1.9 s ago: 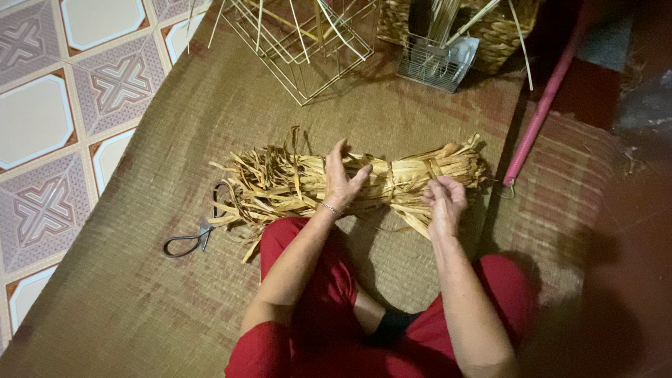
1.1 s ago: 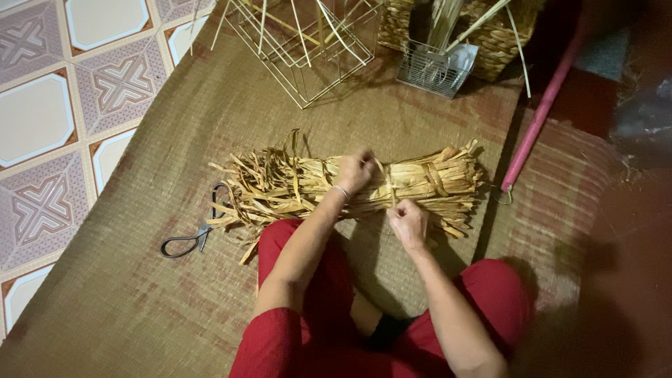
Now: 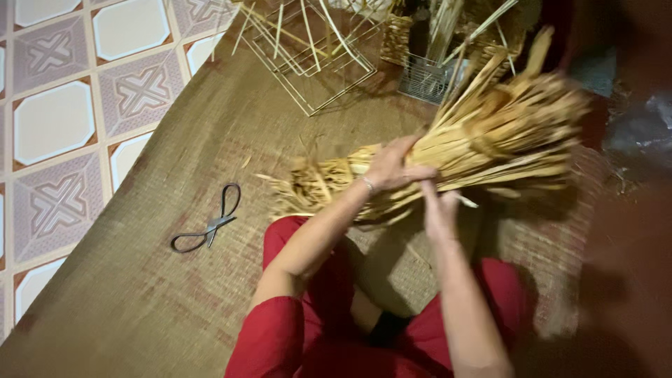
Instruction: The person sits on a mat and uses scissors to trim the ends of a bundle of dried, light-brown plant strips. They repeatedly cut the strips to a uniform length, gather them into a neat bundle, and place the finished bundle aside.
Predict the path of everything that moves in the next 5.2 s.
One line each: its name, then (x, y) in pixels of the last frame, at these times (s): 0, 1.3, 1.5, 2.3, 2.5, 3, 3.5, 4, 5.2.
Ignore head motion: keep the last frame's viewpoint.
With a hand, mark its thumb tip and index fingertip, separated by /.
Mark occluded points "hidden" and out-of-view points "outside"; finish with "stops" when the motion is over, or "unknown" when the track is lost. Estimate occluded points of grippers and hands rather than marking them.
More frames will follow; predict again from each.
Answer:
tied bundle of dried plant strips: (430, 158) (401, 203) (403, 202) (423, 215) (426, 214) (421, 214) (421, 214) (421, 214) (406, 202)
loose pile of dried plant strips: (430, 166) (392, 188) (400, 187) (419, 175) (419, 175) (414, 179) (415, 175) (413, 179) (399, 201)
left hand: (438, 175)/(424, 130) (369, 217)/(367, 213) (330, 206)/(310, 177) (342, 238)/(356, 221) (348, 228)/(356, 217) (358, 209)/(353, 197) (337, 184)/(344, 189) (341, 194)/(348, 190) (364, 201)/(366, 196)
right hand: (424, 180)/(441, 167) (393, 247)/(376, 201) (424, 214)/(379, 203) (416, 211)/(426, 191) (390, 203)/(396, 186) (404, 189)/(404, 190) (385, 225)/(388, 221) (372, 195)/(373, 193) (381, 176)/(388, 170)

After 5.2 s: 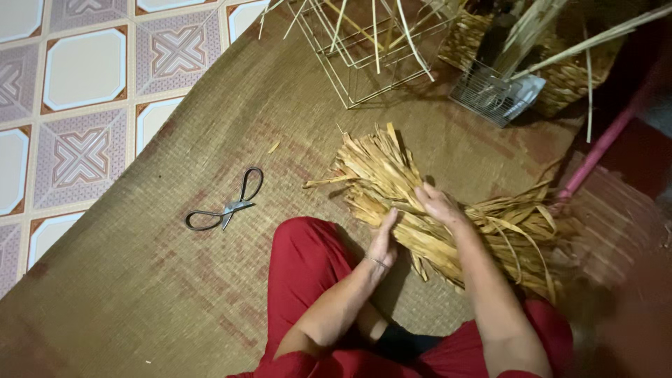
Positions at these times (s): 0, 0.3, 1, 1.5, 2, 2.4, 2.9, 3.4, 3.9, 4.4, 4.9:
black loop-handled scissors: (231, 208) (231, 208) (231, 208) (231, 208) (231, 208) (210, 216) (183, 227) (253, 176) (481, 257) (528, 285) (514, 271)
tied bundle of dried plant strips: (441, 223) (438, 232) (463, 154) (347, 187) stops
loose pile of dried plant strips: (436, 223) (433, 245) (542, 216) (349, 216) (345, 235) (360, 215) (364, 216) (403, 232) stops
left hand: (395, 211)/(397, 203) (393, 223)/(394, 210) (426, 208)/(434, 107) (406, 202)/(415, 157) (289, 179)/(289, 174) (207, 203)/(198, 195) (168, 225)/(163, 220) (171, 202)/(166, 189) (429, 206)/(436, 203) (505, 287)/(526, 283) (433, 226)/(436, 216)
right hand: (418, 186)/(425, 180) (421, 201)/(424, 189) (425, 209)/(415, 180) (406, 216)/(401, 218) (400, 233)/(405, 240) (409, 219)/(408, 231) (399, 217)/(399, 221) (417, 234)/(426, 232) (563, 293)/(590, 292) (522, 272)/(508, 266) (509, 266)/(517, 260)

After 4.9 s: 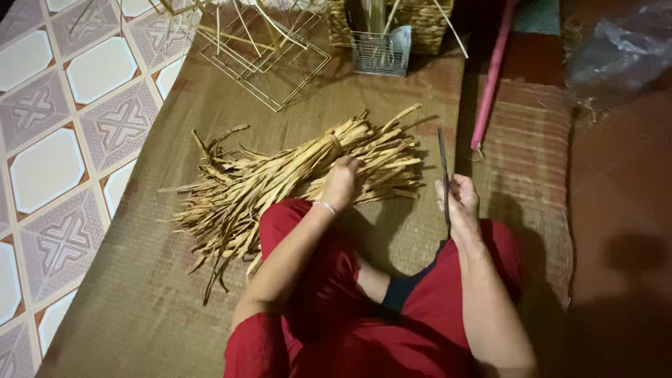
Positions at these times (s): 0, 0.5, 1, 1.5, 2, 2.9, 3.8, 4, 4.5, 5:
black loop-handled scissors: (445, 187) (430, 187) (417, 198) (412, 197) (469, 176) (420, 186) (473, 177) (469, 176) (415, 193) (417, 190)
left hand: (365, 174)/(364, 165) (376, 153)/(376, 154) (394, 174)/(397, 174) (397, 173)/(400, 175) (398, 164)/(390, 149) (401, 168)/(401, 172) (409, 187)/(412, 181) (408, 187)/(409, 183) (396, 171)/(397, 171) (398, 178)/(397, 183)
right hand: (438, 183)/(446, 177) (428, 184)/(421, 178) (410, 202)/(409, 184) (407, 200)/(407, 190) (476, 169)/(456, 168) (415, 191)/(411, 183) (492, 172)/(462, 172) (480, 170)/(456, 171) (407, 198)/(406, 184) (415, 193)/(409, 188)

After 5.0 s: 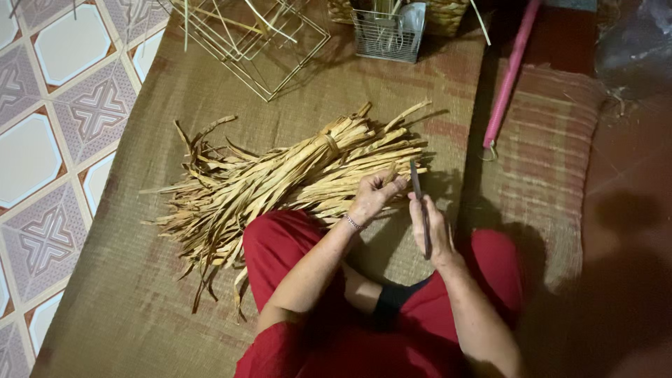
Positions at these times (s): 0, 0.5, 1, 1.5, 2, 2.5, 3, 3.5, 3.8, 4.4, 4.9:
black loop-handled scissors: (421, 208) (487, 198) (462, 198) (419, 211) (415, 209) (477, 193) (455, 194) (412, 207) (412, 208) (470, 196) (441, 197)
handful of dried plant strips: (346, 200) (354, 209) (346, 196) (345, 197) (346, 196) (350, 192) (352, 182) (341, 197) (340, 198) (351, 192) (341, 186)
left hand: (400, 182)/(400, 186) (397, 205)/(401, 198) (404, 180)/(406, 172) (397, 182)/(399, 181) (397, 180)/(399, 181) (406, 173)/(408, 161) (407, 168)/(407, 158) (393, 174)/(396, 175) (395, 180)/(396, 181) (400, 172)/(399, 164) (394, 163)/(393, 160)
right hand: (419, 203)/(413, 195) (508, 186)/(475, 181) (465, 194)/(451, 187) (413, 211)/(410, 192) (410, 212)/(409, 201) (494, 182)/(464, 178) (460, 184)/(446, 178) (403, 206)/(411, 191) (404, 206)/(408, 192) (484, 184)/(458, 181) (443, 190)/(431, 185)

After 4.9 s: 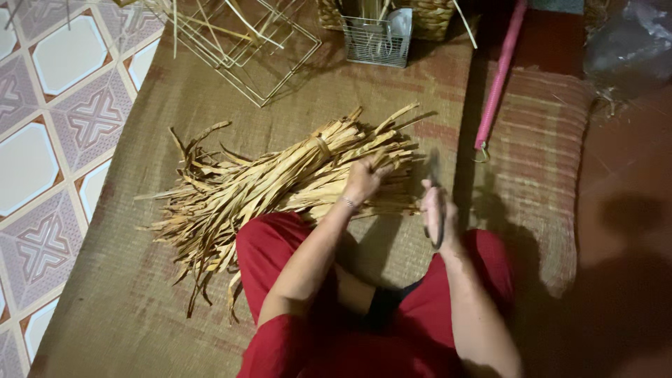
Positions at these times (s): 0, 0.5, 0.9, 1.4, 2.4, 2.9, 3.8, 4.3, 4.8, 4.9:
black loop-handled scissors: (435, 200) (403, 211) (401, 212) (392, 202) (363, 208) (361, 209) (357, 209) (372, 206) (417, 196) (418, 199)
tied bundle of dried plant strips: (273, 173) (273, 173) (273, 173) (273, 173) (273, 173) (277, 167) (264, 123) stops
handful of dried plant strips: (336, 191) (333, 202) (335, 205) (341, 181) (44, 172) hidden hidden hidden hidden hidden
handful of dried plant strips: hidden hidden hidden hidden hidden hidden (264, 160) (261, 172) (297, 196) (299, 201)
left hand: (387, 167)/(386, 164) (385, 178)/(387, 176) (386, 180)/(387, 182) (369, 170)/(375, 159) (128, 133)/(86, 112) (299, 165)/(296, 147) (317, 148)/(318, 150) (330, 150)/(331, 138) (380, 208)/(366, 204) (370, 212)/(374, 204)
right hand: (436, 193)/(424, 188) (396, 207)/(399, 192) (396, 207)/(397, 200) (380, 197)/(386, 179) (359, 212)/(360, 188) (359, 218)/(365, 191) (356, 221)/(359, 192) (357, 203)/(365, 180) (395, 195)/(403, 176) (394, 200)/(404, 181)

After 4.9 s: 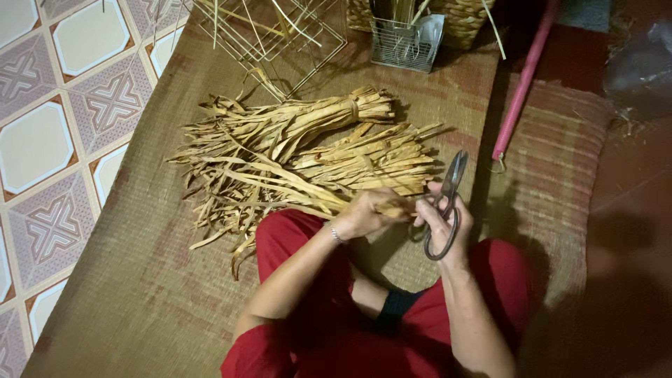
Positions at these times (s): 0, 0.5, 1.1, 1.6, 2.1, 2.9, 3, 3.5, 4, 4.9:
black loop-handled scissors: (446, 205) (450, 238) (493, 293) (440, 226) (448, 199) (440, 228) (439, 227) (438, 225) (442, 221) (450, 231)
handful of dried plant strips: (326, 197) (302, 187) (289, 172) (307, 196) (314, 202) (326, 198) (327, 197) (330, 196) (334, 200) (339, 205)
left hand: (396, 214)/(401, 206) (374, 186)/(367, 195) (323, 145)/(330, 139) (374, 179)/(374, 173) (395, 210)/(400, 190) (414, 193)/(411, 184) (416, 192)/(412, 183) (419, 191)/(417, 183) (423, 194)/(420, 188) (411, 198)/(408, 176)
right hand: (422, 204)/(432, 186) (435, 250)/(432, 228) (481, 318)/(472, 305) (428, 233)/(428, 214) (422, 200)/(438, 182) (430, 221)/(423, 220) (430, 221)/(422, 224) (430, 215)/(421, 213) (438, 214)/(430, 215) (433, 224)/(437, 206)

